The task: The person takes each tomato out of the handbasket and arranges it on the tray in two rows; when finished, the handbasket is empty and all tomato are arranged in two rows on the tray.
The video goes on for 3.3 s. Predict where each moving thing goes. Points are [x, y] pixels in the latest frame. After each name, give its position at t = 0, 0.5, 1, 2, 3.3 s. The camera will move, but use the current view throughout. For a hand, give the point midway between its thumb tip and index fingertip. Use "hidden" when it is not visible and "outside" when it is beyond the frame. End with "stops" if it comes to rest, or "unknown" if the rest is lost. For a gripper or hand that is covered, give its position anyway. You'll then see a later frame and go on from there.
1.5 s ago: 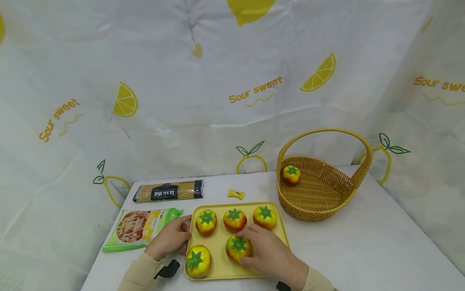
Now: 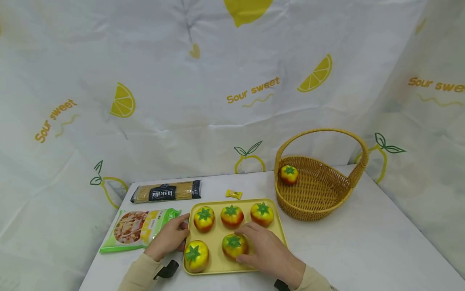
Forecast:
yellow-red tomato with green top: [288, 175] [288, 175] [288, 175] [289, 172] [279, 212]
right hand: [241, 249] [276, 201] [300, 169] [292, 173] [282, 213]

